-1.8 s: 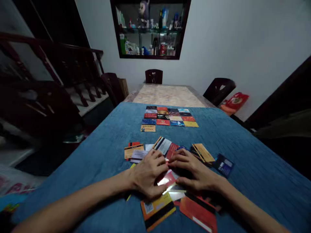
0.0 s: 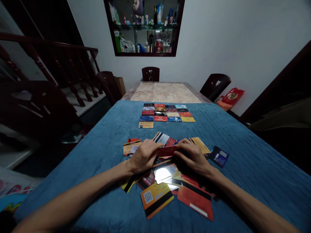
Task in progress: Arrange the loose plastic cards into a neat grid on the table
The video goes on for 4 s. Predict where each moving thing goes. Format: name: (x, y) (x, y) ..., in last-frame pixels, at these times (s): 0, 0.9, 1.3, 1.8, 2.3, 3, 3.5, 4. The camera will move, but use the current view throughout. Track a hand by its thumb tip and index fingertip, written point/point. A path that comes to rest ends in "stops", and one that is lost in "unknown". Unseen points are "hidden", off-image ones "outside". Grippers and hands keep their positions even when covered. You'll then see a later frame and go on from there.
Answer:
red card with gold print: (167, 151) (169, 150) (169, 149) (166, 151) (168, 148) (167, 147) (170, 143) (182, 129)
left hand: (159, 150)/(164, 147) (161, 151)/(165, 151) (161, 149)/(166, 151) (163, 151)/(166, 151) (160, 147)/(163, 148) (158, 146)/(160, 146) (159, 143)/(161, 142) (172, 130)/(176, 124)
right hand: (175, 151)/(173, 151) (175, 150)/(171, 149) (175, 151)/(170, 148) (172, 153)/(169, 155) (176, 149)/(171, 148) (176, 148)/(172, 142) (176, 148)/(175, 138) (189, 134)/(184, 122)

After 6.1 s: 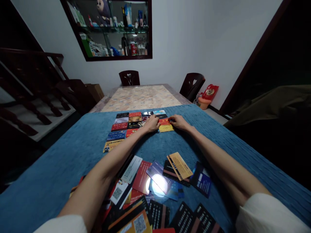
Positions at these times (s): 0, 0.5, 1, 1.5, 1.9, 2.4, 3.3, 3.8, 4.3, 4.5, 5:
tan card with black stripe: (180, 166) (180, 166) (180, 166) (180, 166) (177, 167) (171, 169) (168, 168) (172, 161) (171, 161) (169, 160) (168, 159)
left hand: (160, 123)/(159, 123) (161, 123)/(160, 124) (160, 124)/(162, 122) (167, 157)/(181, 152) (160, 167)/(171, 167) (161, 172)/(162, 173) (161, 167)/(160, 169) (157, 156)/(160, 158) (153, 160)/(160, 160) (154, 158)/(160, 157) (155, 157)/(161, 154)
right hand: (170, 122)/(167, 121) (170, 121)/(168, 120) (171, 122)/(169, 120) (174, 131)/(170, 130) (172, 151)/(166, 150) (172, 180)/(170, 170) (176, 170)/(171, 170) (182, 163)/(172, 158) (179, 162)/(171, 159) (180, 160)/(172, 154) (175, 164)/(171, 153)

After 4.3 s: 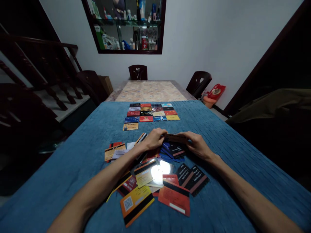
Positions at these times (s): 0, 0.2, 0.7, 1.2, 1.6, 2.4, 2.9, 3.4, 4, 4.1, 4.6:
tan card with black stripe: (176, 138) (175, 137) (174, 135) (174, 134) (170, 129) (136, 125) (130, 127) stops
left hand: (162, 137)/(167, 138) (163, 136)/(168, 135) (164, 134)/(169, 133) (163, 132)/(168, 132) (158, 129)/(166, 123) (131, 128)/(134, 121) (125, 132)/(128, 126) (126, 132)/(128, 128) (127, 131)/(127, 129) stops
right hand: (183, 139)/(176, 137) (183, 138)/(177, 132) (179, 140)/(177, 131) (180, 137)/(178, 129) (176, 133)/(173, 123) (142, 130)/(140, 121) (136, 131)/(135, 125) (135, 131)/(135, 128) (136, 130)/(135, 128) (136, 130)/(136, 129) (139, 126)/(137, 125)

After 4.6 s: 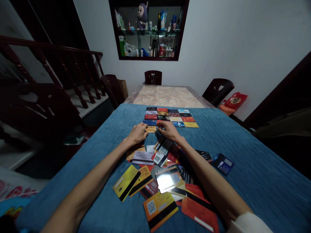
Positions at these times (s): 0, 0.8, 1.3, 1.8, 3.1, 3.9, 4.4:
left hand: (147, 132)/(147, 129) (154, 136)/(155, 134) (164, 149)/(163, 144) (166, 153)/(162, 149) (156, 149)/(157, 150) (158, 145)/(163, 149) (156, 144)/(161, 147)
right hand: (158, 128)/(155, 127) (174, 139)/(169, 138) (171, 146)/(167, 141) (171, 149)/(167, 145) (171, 152)/(167, 145) (174, 144)/(170, 143) (176, 144)/(171, 141)

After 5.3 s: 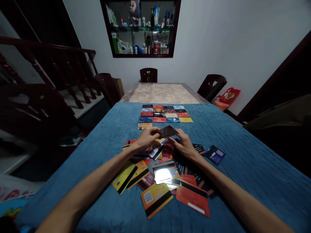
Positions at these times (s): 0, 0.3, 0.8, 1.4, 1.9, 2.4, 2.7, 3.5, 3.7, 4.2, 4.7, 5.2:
silver-grey card: (168, 131) (168, 132) (165, 133) (163, 134) (163, 133) (161, 131) (160, 128) (150, 116) (148, 111) stops
left hand: (160, 137)/(164, 136) (164, 137)/(166, 139) (152, 134)/(161, 130) (155, 132)/(158, 132) (155, 133)/(158, 133) (154, 132)/(157, 126) (154, 133)/(157, 126) (145, 120)/(148, 114) (143, 117)/(145, 111) (142, 112)/(144, 108) (143, 113)/(144, 111) (143, 112)/(144, 111)
right hand: (168, 137)/(167, 135) (171, 135)/(169, 134) (174, 133)/(169, 133) (169, 138)/(167, 129) (169, 137)/(167, 129) (169, 136)/(167, 127) (170, 135)/(167, 126) (157, 119)/(155, 114) (155, 115)/(153, 112) (152, 110)/(151, 109) (151, 111)/(151, 112) (151, 111)/(151, 111)

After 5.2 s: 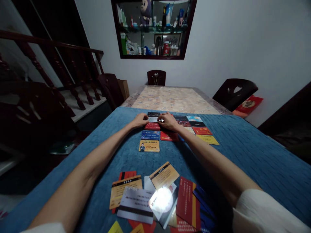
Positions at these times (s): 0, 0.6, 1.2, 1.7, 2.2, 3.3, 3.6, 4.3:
tan card with black stripe: (164, 176) (164, 176) (164, 176) (164, 176) (163, 174) (163, 171) (162, 167) (161, 165)
left hand: (148, 122)/(149, 121) (147, 121)/(148, 121) (146, 131)/(148, 132) (153, 154)/(156, 156) (161, 179)/(162, 178) (160, 180)/(160, 182) (154, 169)/(157, 172) (151, 167)/(156, 167)
right hand: (158, 122)/(158, 121) (159, 122)/(158, 121) (165, 134)/(162, 132) (168, 162)/(163, 158) (168, 177)/(161, 169) (171, 173)/(164, 169) (174, 166)/(167, 164) (174, 169)/(172, 170)

